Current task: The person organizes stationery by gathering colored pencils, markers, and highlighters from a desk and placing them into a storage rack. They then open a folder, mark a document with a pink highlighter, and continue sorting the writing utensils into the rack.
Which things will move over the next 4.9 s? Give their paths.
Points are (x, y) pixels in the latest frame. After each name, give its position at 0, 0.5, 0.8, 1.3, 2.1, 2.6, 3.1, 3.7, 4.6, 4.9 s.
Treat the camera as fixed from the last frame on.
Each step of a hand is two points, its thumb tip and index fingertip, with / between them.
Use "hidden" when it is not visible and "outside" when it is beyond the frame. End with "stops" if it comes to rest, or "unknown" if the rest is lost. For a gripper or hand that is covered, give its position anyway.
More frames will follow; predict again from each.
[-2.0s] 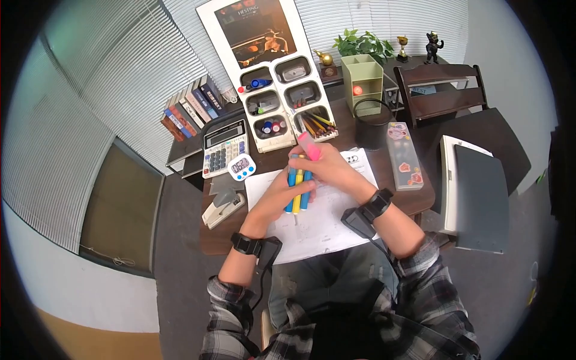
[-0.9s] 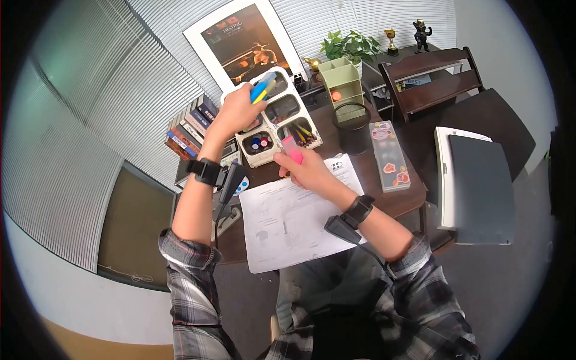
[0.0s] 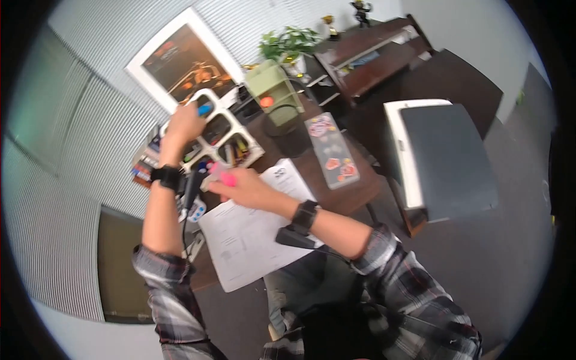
pink highlighter: (226, 178) (223, 174) (223, 181) (510, 157) (511, 185) (461, 243) (354, 299) (361, 286) (358, 260) (357, 252)
translucent pink highlighter cap: (217, 171) (214, 168) (214, 175) (509, 148) (492, 189) (465, 231) (352, 290) (358, 279) (358, 257) (356, 250)
dark gray document folder: (447, 160) (447, 160) (447, 160) (447, 160) (460, 154) (349, 201) (281, 298) (299, 293) (251, 299) (245, 296)
left hand: (197, 119)/(194, 112) (203, 118)/(196, 102) (193, 119)/(181, 100) (359, 254)/(366, 237) (447, 207)/(450, 208) (307, 321)/(310, 300) (214, 269)/(208, 255) (241, 261)/(235, 245) (159, 229)/(169, 252) (161, 231)/(172, 250)
right hand: (212, 186)/(222, 193) (210, 182)/(222, 185) (216, 195)/(225, 200) (501, 148)/(504, 155) (503, 185)/(503, 187) (429, 274)/(435, 217) (334, 318)/(333, 305) (349, 296)/(339, 293) (344, 269)/(338, 271) (346, 260)/(340, 262)

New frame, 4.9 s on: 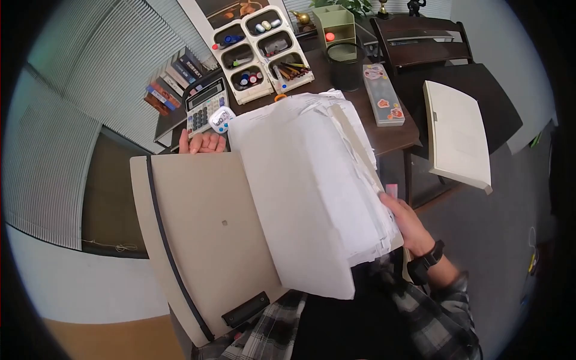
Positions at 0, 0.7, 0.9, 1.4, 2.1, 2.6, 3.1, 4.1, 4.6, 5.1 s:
pink highlighter: (392, 192) (301, 159) (266, 153) (245, 136) (251, 135) (303, 150) (321, 177) (327, 150) (313, 127) (276, 127)
translucent pink highlighter cap: (392, 189) (277, 141) (239, 142) (236, 125) (241, 129) (245, 131) (246, 133) stops
left hand: (185, 129)/(193, 152) (217, 116)/(220, 134) (223, 118)/(235, 121) (235, 127)/(243, 122) (239, 128)/(246, 124) (235, 126)/(244, 124) (239, 127)/(247, 126) stops
right hand: (383, 194)/(370, 201) (284, 138)/(280, 154) (244, 140)/(251, 155) (235, 126)/(236, 141) (241, 130)/(253, 146) (302, 147)/(294, 134) (326, 173)/(306, 165) (317, 159)/(324, 154) (316, 127)/(310, 129) (283, 134)/(283, 123)

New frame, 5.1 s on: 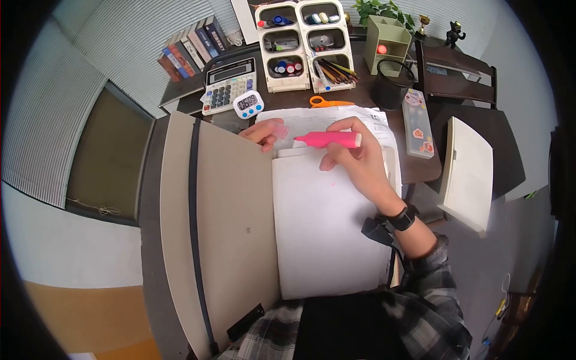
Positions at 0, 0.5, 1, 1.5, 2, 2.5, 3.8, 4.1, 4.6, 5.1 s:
pink highlighter: (329, 139) (320, 137) (306, 133) (307, 131) (340, 84) (337, 7) (329, 13) stops
translucent pink highlighter cap: (280, 131) (281, 130) (283, 130) (286, 130) (309, 76) hidden hidden hidden hidden hidden
dark gray document folder: (276, 227) (276, 227) (275, 226) (274, 224) (276, 224) (279, 222) (324, 227) (342, 214) (433, 193) (477, 189)
left hand: (273, 124)/(281, 124) (272, 124)/(281, 126) (275, 124)/(282, 123) (277, 123)/(284, 123) (257, 114)/(277, 130) (260, 112)/(266, 144) (303, 126)/(298, 138) (314, 153)/(311, 144) (358, 145)/(358, 143) (336, 157)/(330, 136)
right hand: (330, 146)/(331, 134) (320, 145)/(321, 130) (311, 144)/(306, 127) (309, 138)/(303, 126) (350, 88)/(348, 81) (345, 4)/outside (386, 256)/(375, 245) (393, 264)/(381, 249) (472, 242)/(470, 219) (498, 211)/(491, 209)

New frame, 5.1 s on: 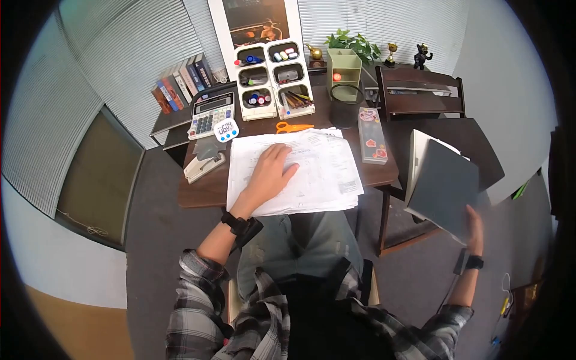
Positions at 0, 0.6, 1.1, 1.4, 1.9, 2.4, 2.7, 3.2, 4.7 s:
dark gray document folder: (445, 189) (447, 178) stops
left hand: (295, 167)/(289, 151) (289, 168)/(283, 149) (288, 126)/(286, 125) (272, 103)/(270, 103) (273, 111)/(273, 111) (273, 111)/(274, 114) (273, 111)/(275, 114) (273, 111)/(275, 116) (271, 110)/(272, 121)
right hand: (471, 204)/(464, 206) (466, 188)/(477, 188) (357, 125)/(354, 125) (267, 121)/(268, 124) (269, 131)/(268, 134) (268, 126)/(268, 130) (267, 126)/(266, 130) (266, 130)/(268, 134) (266, 126)/(264, 130)

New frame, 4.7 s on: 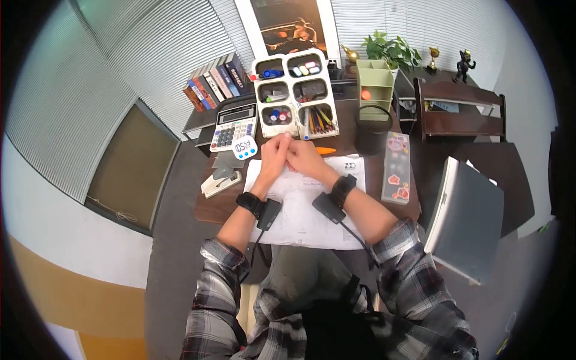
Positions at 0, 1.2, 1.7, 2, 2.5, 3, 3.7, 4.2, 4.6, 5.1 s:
red and black markers: (256, 76) (256, 76) (261, 78) (262, 78) (257, 84) (249, 92) (278, 149) (279, 153) (276, 161) (276, 161)
blue marker: (268, 74) (268, 74) (267, 73) (267, 72) (259, 65) (263, 94) (290, 149) (291, 153) stops
left hand: (288, 134)/(290, 143) (276, 79)/(267, 70) (270, 76)/(265, 67) (269, 77)/(265, 68) (261, 70)/(256, 62) (256, 111)/(254, 95) (243, 131)/(245, 129) (272, 132)/(286, 138) (274, 132)/(291, 142) (274, 131)/(293, 141)
right hand: (283, 150)/(281, 153) (281, 157)/(281, 159) (282, 158)/(282, 159) (281, 160)/(281, 160) (282, 159)/(281, 160) (288, 129)/(273, 155) (277, 148)/(273, 151) stops

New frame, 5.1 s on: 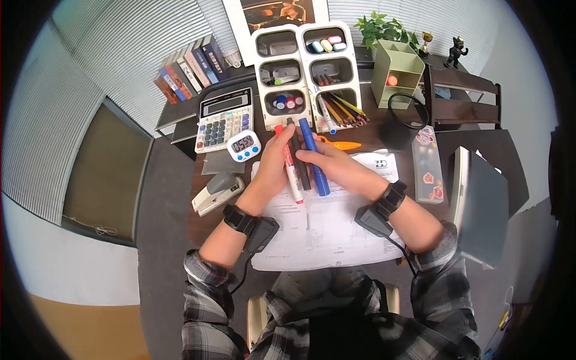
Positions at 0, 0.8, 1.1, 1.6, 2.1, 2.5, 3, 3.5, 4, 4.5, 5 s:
red and black markers: (293, 164) (289, 160) (290, 159) (284, 159) (288, 157) (264, 148) (262, 150) (262, 152) (282, 170) (284, 169) (291, 173)
blue marker: (314, 157) (308, 157) (307, 148) (304, 146) (288, 131) (269, 123) (264, 128) (265, 130) (285, 154) (293, 152) (304, 160)
blue marker cap: (322, 185) (324, 177) (324, 171) (324, 162) (318, 160) (313, 159) (305, 157) (306, 157) (307, 141) (301, 141) hidden
left hand: (290, 124)/(314, 137) (285, 122)/(298, 126) (286, 122)/(297, 127) (274, 119)/(287, 122) (282, 121)/(293, 122) (248, 108)/(261, 107) (246, 112)/(258, 113) (247, 112)/(258, 115) (288, 123)/(294, 137) (291, 125)/(303, 136) (305, 132)/(312, 143)
right hand: (300, 149)/(297, 159) (303, 147)/(302, 166) (305, 145)/(304, 159) (311, 142)/(307, 159) (305, 140)/(306, 151) (312, 148)/(299, 156) (299, 167)/(297, 155) (299, 170)/(307, 155) (308, 148)/(312, 137) (309, 142)/(305, 146) (300, 161)/(317, 157)

